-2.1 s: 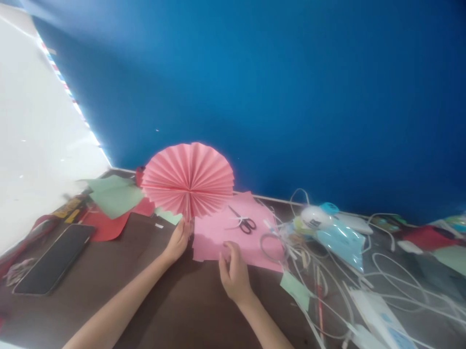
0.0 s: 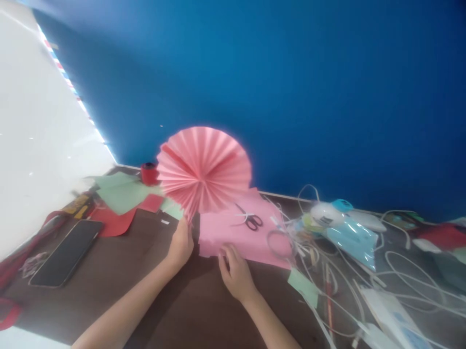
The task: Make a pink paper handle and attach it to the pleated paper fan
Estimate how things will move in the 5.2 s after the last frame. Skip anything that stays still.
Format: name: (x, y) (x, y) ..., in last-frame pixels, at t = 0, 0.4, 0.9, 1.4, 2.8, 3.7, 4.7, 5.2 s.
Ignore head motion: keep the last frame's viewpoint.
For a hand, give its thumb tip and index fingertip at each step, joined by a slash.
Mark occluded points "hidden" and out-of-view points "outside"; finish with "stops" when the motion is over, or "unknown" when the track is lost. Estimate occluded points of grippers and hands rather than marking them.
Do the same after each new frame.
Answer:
pink pleated paper fan: (202, 175) (198, 173) (208, 176) (215, 178) (229, 187) (204, 177) (214, 177) (209, 175)
left hand: (189, 225)/(188, 213) (189, 226)/(186, 210) (195, 230)/(191, 212) (197, 232)/(194, 216) (200, 232)/(202, 229) (191, 221)/(194, 221) (190, 223)/(195, 222) (185, 220)/(188, 218)
right hand: (223, 255)/(218, 249) (223, 255)/(218, 249) (221, 240)/(219, 233) (208, 211)/(208, 214) (210, 221)/(206, 227) (204, 228)/(200, 226) stops

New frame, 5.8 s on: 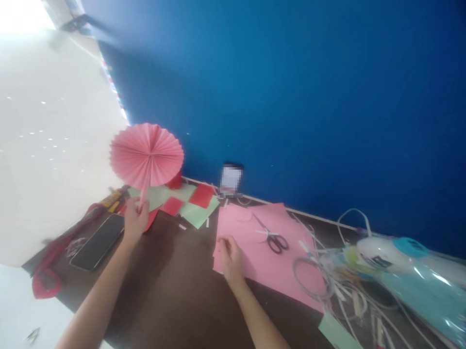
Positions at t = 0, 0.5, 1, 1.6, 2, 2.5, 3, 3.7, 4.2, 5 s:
pink pleated paper fan: (148, 157) (132, 166) (104, 153) (109, 161) (97, 166) (83, 171) (95, 175) (110, 177) (114, 175) (120, 179)
light green paper sheets: (154, 197) (154, 197) (154, 197) (154, 197) (154, 197) (154, 197) (154, 197) (154, 185) (154, 201) (161, 203)
left hand: (148, 201)/(143, 201) (123, 199)/(126, 198) (102, 199)/(111, 201) (107, 208)/(113, 204) unknown
right hand: (222, 240)/(218, 241) (220, 242)/(216, 242) (220, 242)/(216, 243) (219, 242)/(216, 242) (220, 241)/(217, 241) (195, 247)/(187, 243) (134, 205)/(137, 190) (160, 191)/(163, 181) (154, 194)/(156, 190) (156, 195)/(156, 195)

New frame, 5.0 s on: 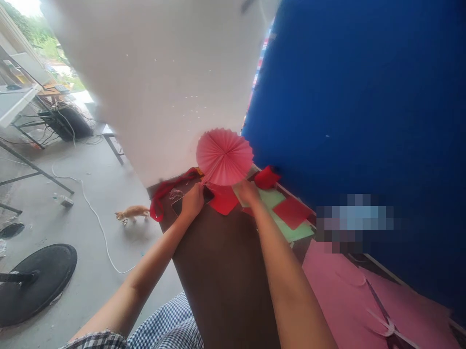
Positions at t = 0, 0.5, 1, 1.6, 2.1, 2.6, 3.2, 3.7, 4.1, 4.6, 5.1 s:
pink pleated paper fan: (224, 158) (228, 162) (218, 156) (211, 151) (199, 145) (205, 147) (241, 155) (237, 164) (243, 165) stops
light green paper sheets: (242, 196) (241, 195) (240, 194) (246, 219) (340, 319) (340, 319) (340, 319) (340, 319) (340, 319) (342, 322) (316, 289)
left hand: (202, 189)/(204, 188) (204, 189)/(205, 190) (201, 189)/(202, 189) (197, 188)/(199, 187) (194, 187)/(196, 185) (197, 187)/(199, 183) (215, 172)/(214, 170) (212, 175)/(213, 167) (222, 191)/(224, 178) (292, 310)/(309, 295) (271, 274)/(288, 279)

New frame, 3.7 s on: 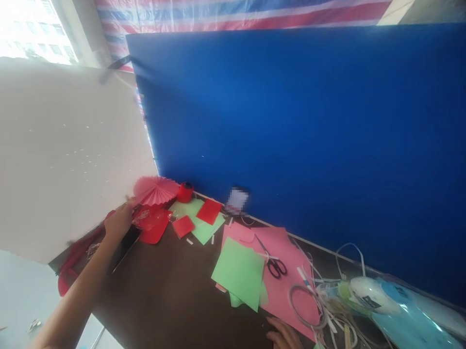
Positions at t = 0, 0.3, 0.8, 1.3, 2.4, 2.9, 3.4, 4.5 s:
light green paper sheets: (240, 272) (240, 272) (240, 273) (227, 262) (168, 223) (170, 226) stops
black-handled scissors: (271, 260) (271, 260) (271, 260) (271, 260) hidden (268, 257) (270, 261) (268, 274)
left hand: (132, 210)/(132, 202) (142, 223)/(141, 211) (215, 286)/(222, 267) (201, 269)/(212, 264) (186, 246)/(194, 235) (184, 243)/(186, 232) unknown

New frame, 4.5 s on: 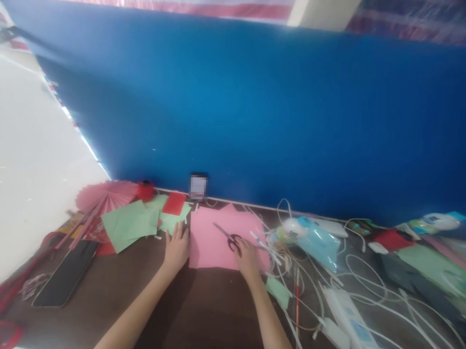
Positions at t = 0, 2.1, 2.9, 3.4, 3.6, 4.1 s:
black-handled scissors: (232, 239) (264, 274) (271, 282) (277, 280) stops
small pink paper sheet: (229, 228) (158, 218) stops
large pink paper sheet: (218, 244) (218, 244) (223, 239) (219, 240) (218, 239) (184, 245)
left hand: (184, 241)/(189, 231) (153, 240)/(156, 239) (186, 262)/(193, 257) (175, 263)/(186, 258) (177, 261)/(186, 255) (149, 231)/(152, 224)
right hand: (235, 244)/(233, 239) (263, 281)/(265, 273) (269, 289)/(269, 279) (263, 274)/(260, 259) (262, 273)/(256, 253) (256, 272)/(252, 256)

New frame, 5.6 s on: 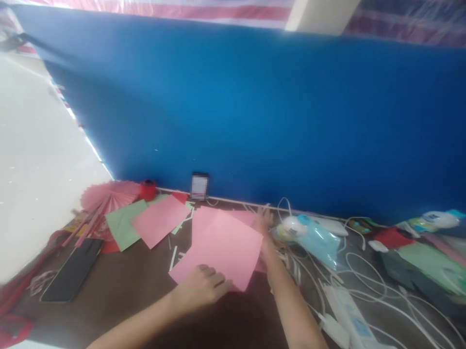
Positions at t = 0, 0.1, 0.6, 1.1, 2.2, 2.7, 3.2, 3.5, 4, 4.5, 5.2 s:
light green paper sheets: (125, 226) (125, 226) (125, 226) (125, 226) (125, 226) (125, 226) (125, 226) (125, 226) (125, 226) (137, 222) (157, 223)
small pink paper sheet: (160, 221) (160, 221) (160, 221) (160, 221) (160, 221) (160, 219) (147, 216) (157, 218) (167, 225) (151, 270) (149, 277)
large pink paper sheet: (221, 252) (218, 252) (220, 254) (220, 257) (210, 280) (214, 280) stops
left hand: (221, 290)/(228, 284) (220, 293)/(227, 287) (225, 283)/(228, 268) (188, 262)/(189, 268) (193, 285)/(201, 262) (159, 241)/(166, 232) (136, 230)/(131, 221) (142, 234)/(145, 223) (142, 234)/(147, 226) (126, 231)/(126, 226) (181, 264)/(176, 242)

